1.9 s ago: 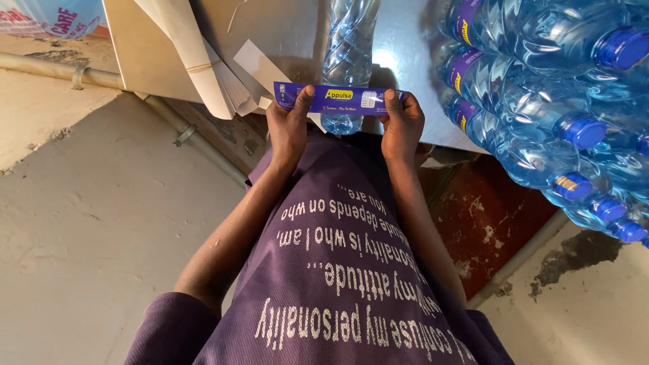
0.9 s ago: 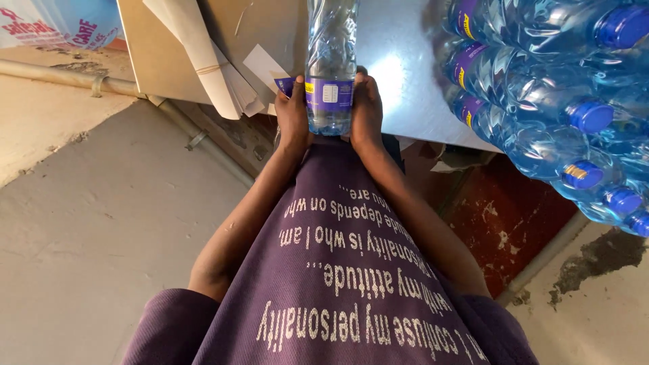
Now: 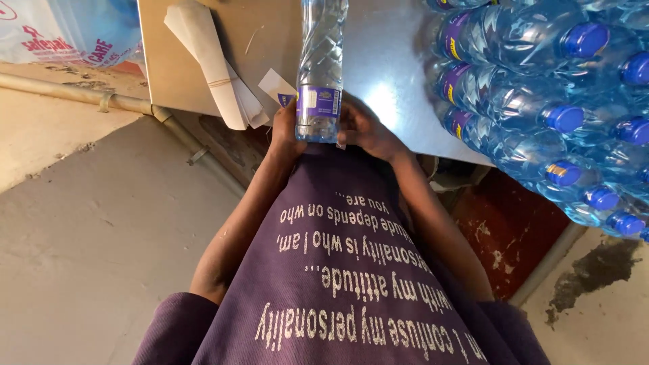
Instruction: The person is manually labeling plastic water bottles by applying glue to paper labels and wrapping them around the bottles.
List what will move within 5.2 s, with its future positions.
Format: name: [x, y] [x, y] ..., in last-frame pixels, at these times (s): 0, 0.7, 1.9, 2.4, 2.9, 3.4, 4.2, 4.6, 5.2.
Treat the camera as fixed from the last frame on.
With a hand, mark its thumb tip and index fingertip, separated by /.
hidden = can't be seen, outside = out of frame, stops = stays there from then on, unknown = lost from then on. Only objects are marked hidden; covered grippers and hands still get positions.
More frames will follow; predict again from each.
clear water bottle with blue cap: [321, 61] [356, 98] [507, 200] [401, 254] stops
purple bottle label: [318, 101] [344, 130] hidden [397, 104] stops
bundle of labels: [215, 71] [215, 71] [215, 71] [209, 59] [233, 99] [286, 130] [285, 133] [287, 140] [293, 147]
left hand: [304, 101]/[306, 110] [321, 112]/[325, 97] [421, 109]/[436, 62] [242, 64]/[189, 59] [242, 106]/[250, 85] [297, 135]/[304, 110] [306, 141]/[301, 119] [306, 145]/[306, 123] [300, 144]/[323, 127]
right hand: [334, 125]/[324, 91] [389, 44]/[346, 24] [431, 126]/[503, 104] [373, 161]/[393, 131] [289, 111]/[295, 75] [300, 95]/[318, 61] [323, 92]/[335, 43] [314, 103]/[323, 65] [334, 111]/[331, 98]

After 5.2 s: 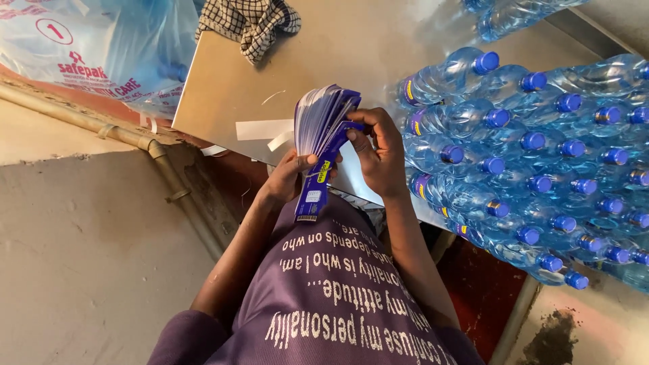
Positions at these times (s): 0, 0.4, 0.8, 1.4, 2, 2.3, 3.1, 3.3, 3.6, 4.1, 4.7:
bundle of labels: [319, 147] [318, 145] [314, 131] [290, 104] [279, 116] stops
purple bottle label: hidden [339, 144] [378, 137] [363, 151] [323, 128] [335, 130] [373, 164] [368, 154] [370, 161] [375, 135] [363, 133]
purple bottle label: hidden hidden hidden [390, 150] [356, 143] [307, 132] stops
left hand: [315, 158]/[331, 152] [313, 152]/[331, 149] [324, 147]/[318, 150] [303, 112]/[286, 94] [330, 115]/[327, 117] [338, 119]/[333, 123] [379, 146]/[379, 147] [371, 135]/[370, 136] [377, 139]/[378, 135] [385, 139]/[379, 133] [341, 102]/[341, 102]
right hand: [351, 129]/[349, 120] [357, 129]/[355, 133] [438, 121]/[438, 124] [428, 125]/[424, 119] [369, 118]/[364, 109] [370, 113]/[361, 105] [392, 146]/[388, 150] [398, 141]/[391, 144] [404, 144]/[395, 149] [386, 157]/[413, 125] [401, 172]/[407, 163]

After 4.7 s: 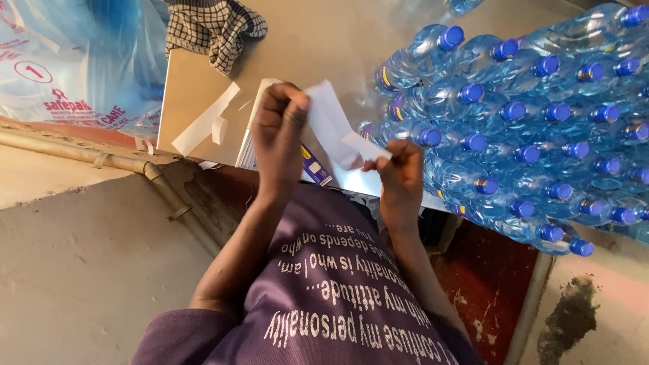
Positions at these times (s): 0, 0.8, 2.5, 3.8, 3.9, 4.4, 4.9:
purple bottle label: [335, 127] [368, 142] [530, 182] [301, 120] stops
left hand: [302, 100]/[304, 99] [373, 132]/[369, 121] unknown
right hand: [382, 160]/[388, 150] [375, 148]/[373, 145] [519, 257]/[550, 258] [336, 124]/[330, 132] [336, 122]/[330, 129] [335, 124]/[329, 131] [336, 134]/[330, 139]

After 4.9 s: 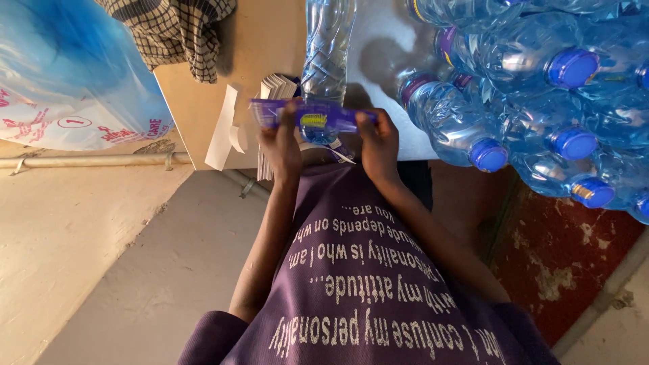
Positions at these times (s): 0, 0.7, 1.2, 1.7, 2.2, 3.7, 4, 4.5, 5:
purple bottle label: [314, 116] [310, 127] [302, 130] [315, 120] [314, 111] [319, 99] [317, 90] [317, 98] [343, 173]
clear water bottle with blue cap: [327, 56] [327, 56] [327, 56] [327, 56] [327, 56] [323, 68] [315, 63] [322, 77] [343, 150]
left hand: [292, 100]/[296, 100] [314, 140]/[313, 108] [304, 129]/[306, 111] [301, 107]/[303, 104] [300, 100]/[300, 97] [294, 94]/[304, 101] [294, 96]/[303, 100] [293, 95]/[293, 93] [300, 146]/[307, 135]
right hand: [362, 113]/[358, 118] [315, 107]/[312, 103] [351, 118]/[364, 115] [368, 114]/[366, 122] [368, 105]/[364, 114] [347, 78]/[331, 74] [344, 77]/[334, 68] [310, 42]/[320, 27] [386, 76]/[310, 46]

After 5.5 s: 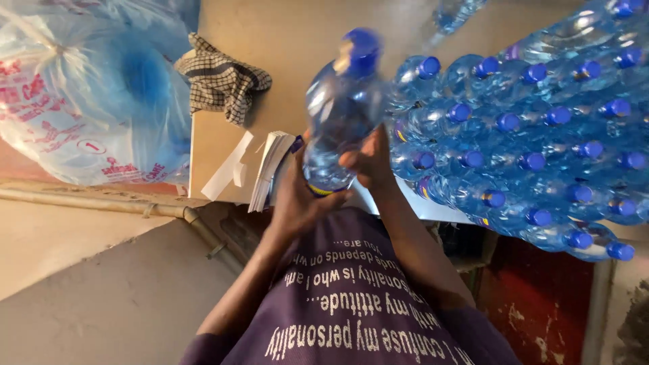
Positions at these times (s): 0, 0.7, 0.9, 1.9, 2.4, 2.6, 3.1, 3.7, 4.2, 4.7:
purple bottle label: [324, 189] hidden hidden [359, 140] stops
purple bottle label: [297, 145] [297, 145] [297, 145] [315, 201] [245, 332] [240, 339] [240, 349] [251, 341] [260, 308] [252, 265]
clear water bottle with blue cap: [342, 114] [362, 122] [383, 122] [380, 132] stops
left hand: [353, 197]/[314, 138] [369, 143]/[351, 109] [391, 142]/[376, 104] [319, 148]/[328, 143] [331, 172]/[334, 171] [338, 179]/[341, 176] [347, 184]/[348, 183] [346, 181]/[348, 182] [316, 167]/[317, 169] [299, 154]/[298, 148]
right hand: [330, 159]/[351, 95] [347, 203]/[360, 176] [342, 203]/[353, 187] [343, 189]/[342, 190] [351, 177]/[354, 180] [350, 175]/[349, 179] [355, 177]/[353, 177] [357, 175]/[351, 172] [365, 176]/[371, 162] [350, 209]/[357, 187]

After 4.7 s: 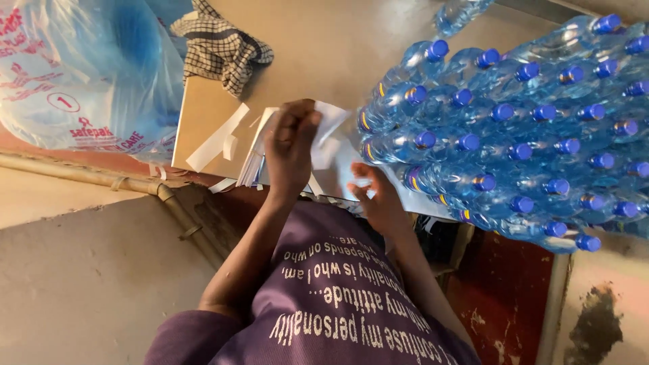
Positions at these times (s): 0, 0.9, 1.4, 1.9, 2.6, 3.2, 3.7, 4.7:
purple bottle label: [327, 132] [371, 133] [393, 138] [557, 142] [493, 119] [520, 171] [450, 188] [316, 153]
clear water bottle with blue cap: [460, 15] [460, 15] [460, 15] [460, 15] [460, 15] [460, 15] outside [340, 129]
left hand: [314, 115]/[313, 109] [247, 104]/[254, 108] [363, 171]/[350, 147] [353, 228]/[347, 209] [487, 106]/[479, 96] outside [457, 13]/outside [327, 164]/[319, 156]
right hand: [349, 187]/[356, 167] [409, 138]/[410, 133] [451, 135]/[448, 129] [643, 204]/[635, 199] [440, 203]/[447, 166] [591, 231]/[598, 239] [548, 242]/[557, 240] [344, 163]/[350, 164]

